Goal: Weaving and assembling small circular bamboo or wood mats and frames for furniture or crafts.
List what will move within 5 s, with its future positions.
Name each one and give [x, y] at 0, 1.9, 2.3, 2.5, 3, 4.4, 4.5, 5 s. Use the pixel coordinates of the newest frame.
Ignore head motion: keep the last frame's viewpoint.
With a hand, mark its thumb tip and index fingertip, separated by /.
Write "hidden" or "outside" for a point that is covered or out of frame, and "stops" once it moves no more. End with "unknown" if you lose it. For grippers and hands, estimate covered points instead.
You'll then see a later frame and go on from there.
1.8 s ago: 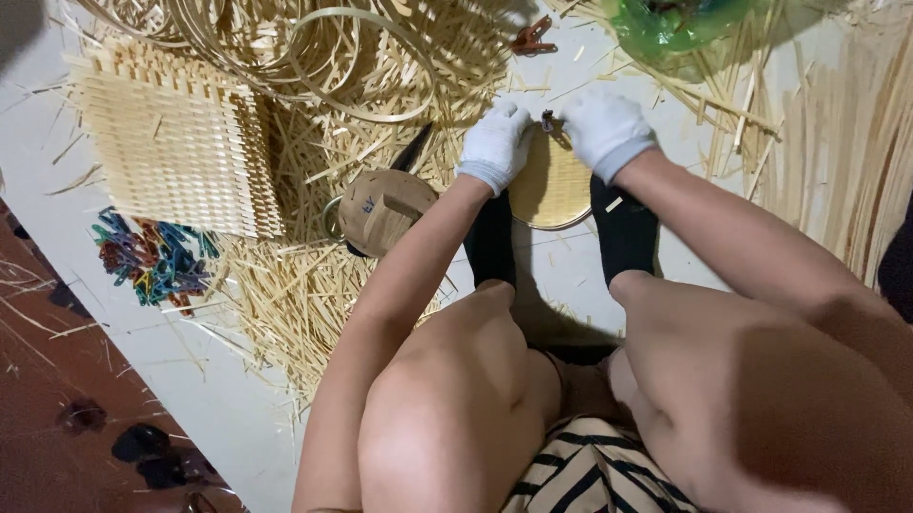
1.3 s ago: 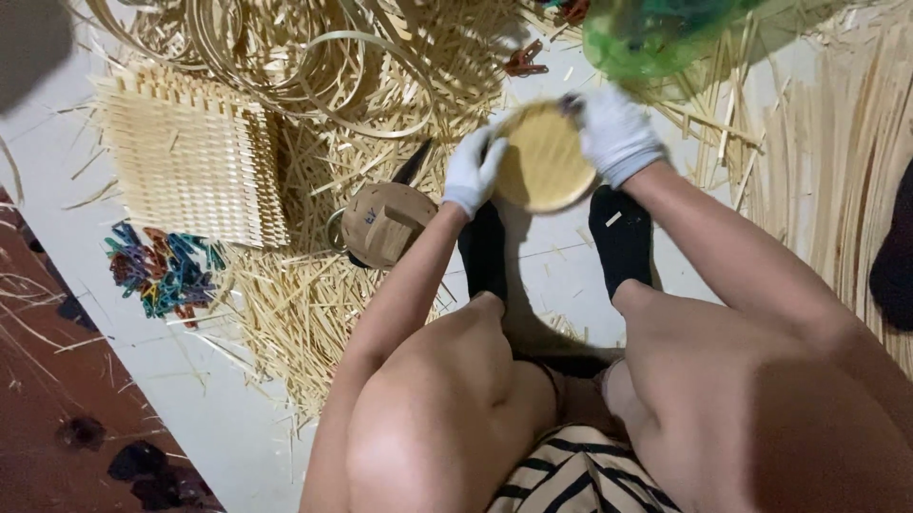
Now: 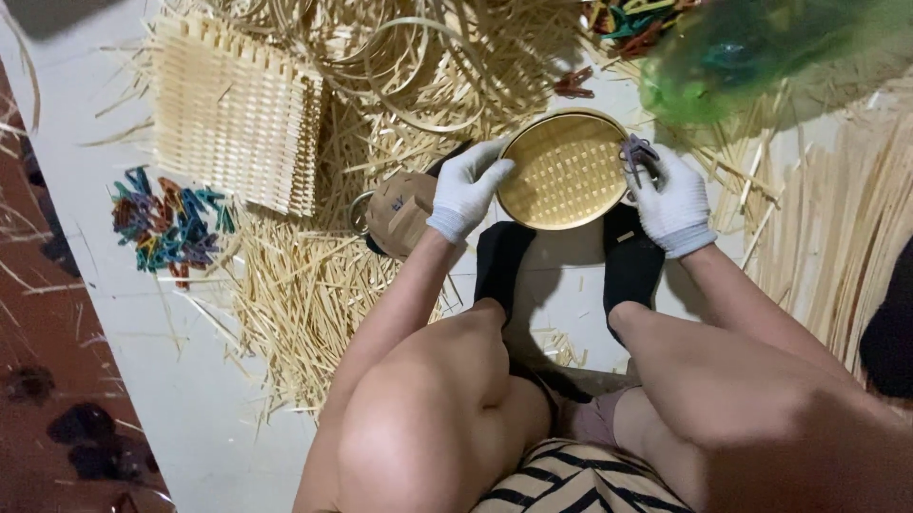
square woven bamboo mat: [228, 117] [199, 121] [174, 125] [202, 80] [601, 82] [560, 175] stops
round wooden mold with block handle: [408, 214] [408, 214] [408, 214] [408, 214] [408, 214] [570, 170] stops
left hand: [509, 165]/[508, 142] [302, 80]/[285, 84] [244, 109]/[244, 107] [350, 149]/[350, 139] [441, 159]/[439, 135] [567, 198]/[560, 134] stops

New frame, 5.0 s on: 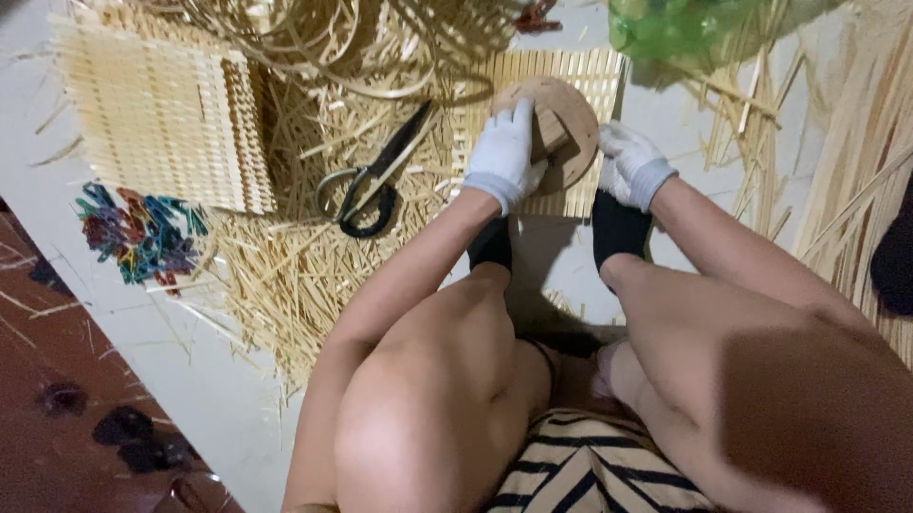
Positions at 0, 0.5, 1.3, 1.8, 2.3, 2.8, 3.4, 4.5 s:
square woven bamboo mat: [539, 133] [540, 132] [544, 132] [567, 146] [563, 151] [573, 155] [567, 158] [590, 136]
round wooden mold with block handle: [546, 135] [544, 135] [547, 135] [573, 161] [567, 170] [578, 174] [572, 176] [587, 149]
left hand: [541, 167]/[525, 98] [541, 169]/[522, 97] [536, 167]/[519, 94] [446, 89]/[446, 76] [455, 101]/[460, 97] [418, 96]/[411, 88] [465, 118]/[468, 111] [384, 73]/[385, 74]
right hand: [603, 131]/[599, 120] [602, 131]/[599, 119] [573, 120]/[564, 122] [621, 144]/[607, 141] [607, 153]/[603, 156] [620, 155]/[616, 160] [615, 162]/[604, 157] [635, 135]/[620, 126]

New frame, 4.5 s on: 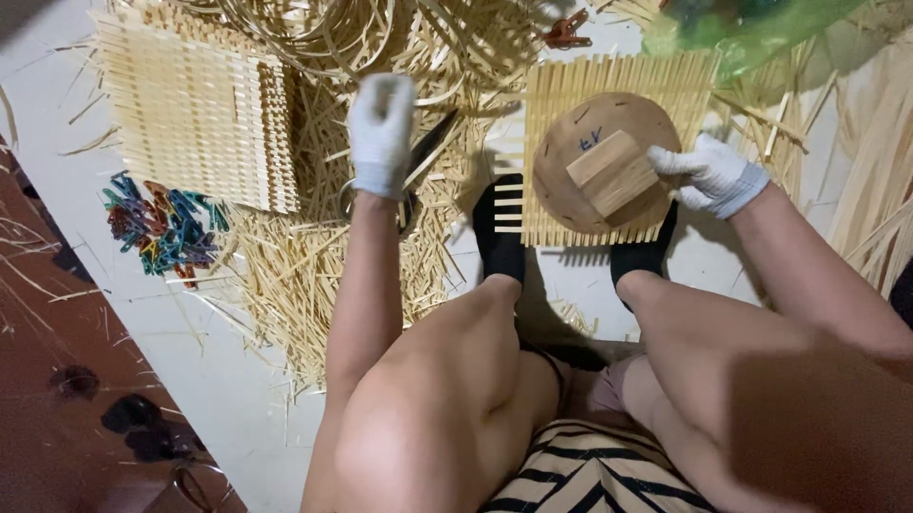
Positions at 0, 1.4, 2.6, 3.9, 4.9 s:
square woven bamboo mat: [611, 151] [564, 150] [569, 142] [567, 128] [562, 128]
left hand: [413, 83]/[414, 83] [395, 348]/[380, 295] [545, 121]/[516, 80] [520, 157]/[550, 116] [523, 186]/[545, 129]
right hand: [655, 151]/[640, 142] [599, 163]/[565, 169] [589, 152]/[587, 50] [595, 150]/[577, 111] [579, 201]/[573, 121]

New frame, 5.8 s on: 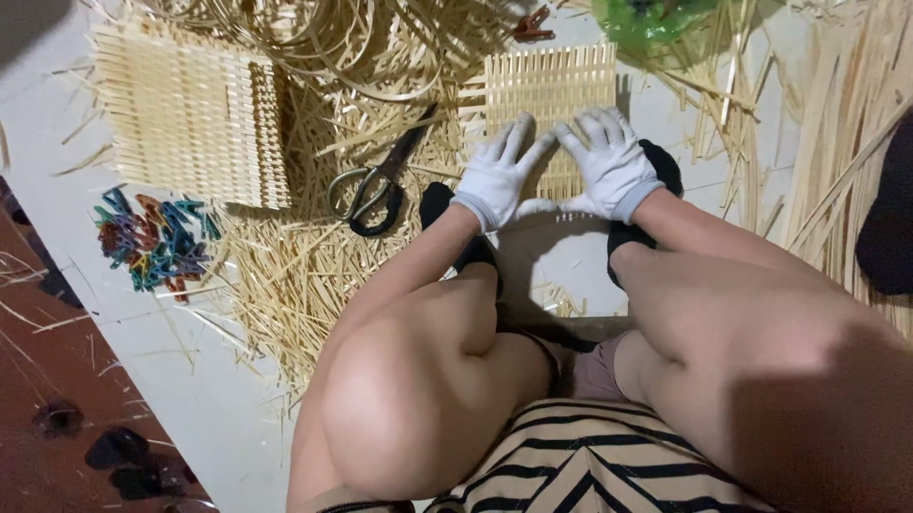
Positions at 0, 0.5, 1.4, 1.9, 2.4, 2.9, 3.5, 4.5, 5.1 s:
square woven bamboo mat: [551, 125] [549, 131] [548, 148] [548, 141] [537, 150] [537, 149] stops
bamboo hoop: hidden hidden hidden hidden hidden hidden [406, 118] [544, 140] [541, 132]
left hand: [552, 205]/[546, 132] [535, 185]/[546, 144] [547, 209]/[547, 148] [518, 158]/[493, 134] [500, 165]/[481, 148] [414, 104]/[394, 92] [341, 92]/[335, 66] [484, 145]/[475, 109] [482, 139]/[481, 113]
right hand: [556, 210]/[560, 127] [557, 211]/[560, 135] [521, 120]/[532, 63] [575, 156]/[609, 132] [578, 161]/[601, 141] [571, 173]/[547, 161] [551, 136]/[542, 117] [599, 115]/[602, 101] [595, 118]/[599, 93]

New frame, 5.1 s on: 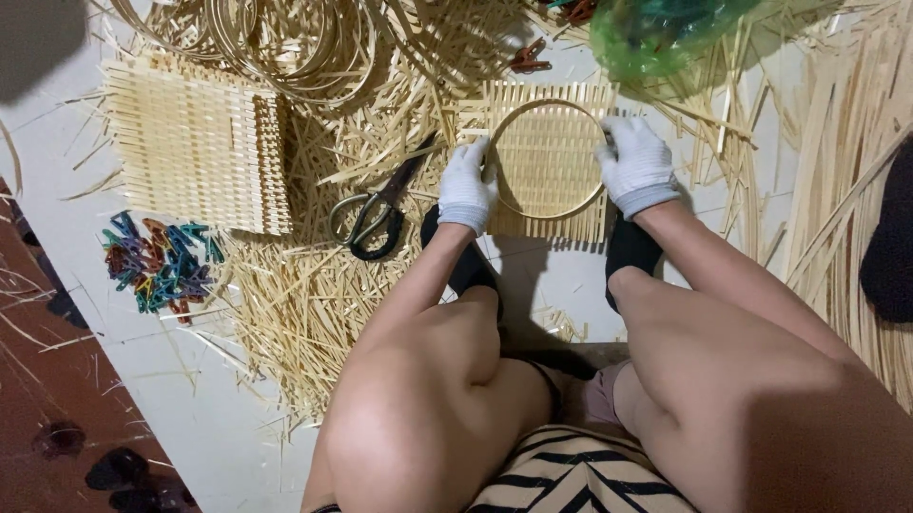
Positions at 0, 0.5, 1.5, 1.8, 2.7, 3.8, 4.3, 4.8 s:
square woven bamboo mat: [548, 162] [548, 162] [548, 162] [548, 162] [541, 194] [537, 191] [536, 192] [539, 204]
bamboo hoop: [546, 160] [549, 160] [548, 187] [545, 191] [551, 192] [545, 188] [544, 191] [548, 196]
left hand: [488, 165]/[487, 139] [491, 165]/[491, 139] [496, 201]/[489, 168] [494, 203]/[489, 171] [517, 161]/[535, 140] [508, 157]/[512, 141] [508, 152]/[513, 146] [550, 241]/[548, 234]
right hand: [601, 147]/[605, 122] [598, 150]/[604, 121] [596, 175]/[598, 152] [596, 179]/[597, 156] [571, 149]/[564, 140] [545, 128]/[555, 137] [540, 124]/[551, 143] [498, 167]/[504, 163]

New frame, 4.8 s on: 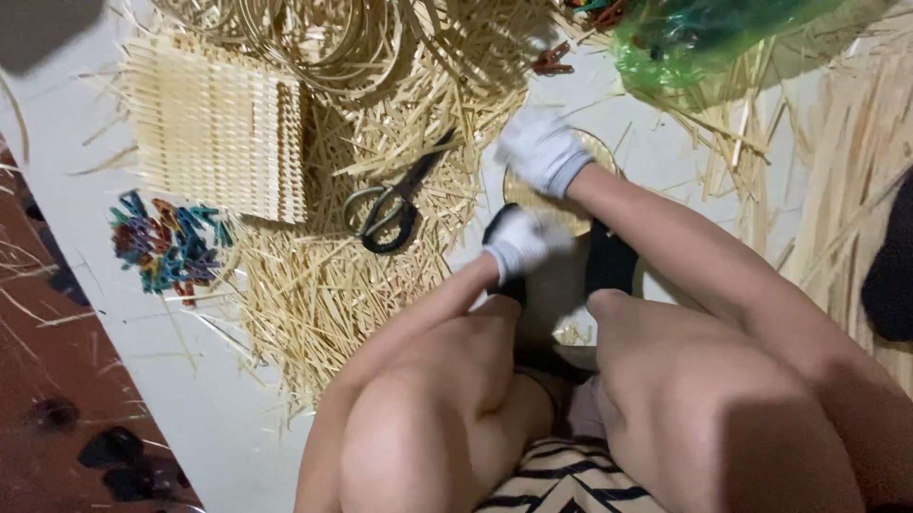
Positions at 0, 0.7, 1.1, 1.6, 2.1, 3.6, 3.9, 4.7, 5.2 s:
square woven bamboo mat: [556, 185] [556, 186] [571, 162] [569, 188] [560, 197] [562, 206] [567, 208] [546, 130] [556, 113]
bamboo hoop: [559, 182] [568, 185] [577, 167] [569, 199] [562, 201] [563, 207] [568, 207] [552, 144] [561, 123]
left hand: [558, 228]/[556, 222] [547, 225]/[537, 242] [535, 148]/[525, 150] [555, 154]/[551, 124] [540, 163]/[553, 147] [523, 169]/[528, 158] [524, 167]/[528, 160] [547, 166]/[539, 133] [534, 142]/[520, 113]
right hand: [510, 149]/[517, 146] [516, 132]/[537, 148] [617, 109]/[624, 112] [584, 153]/[589, 134] [573, 152]/[567, 142] [546, 145]/[559, 158] [549, 142]/[565, 159] [579, 158]/[579, 104] [586, 130]/[590, 101]

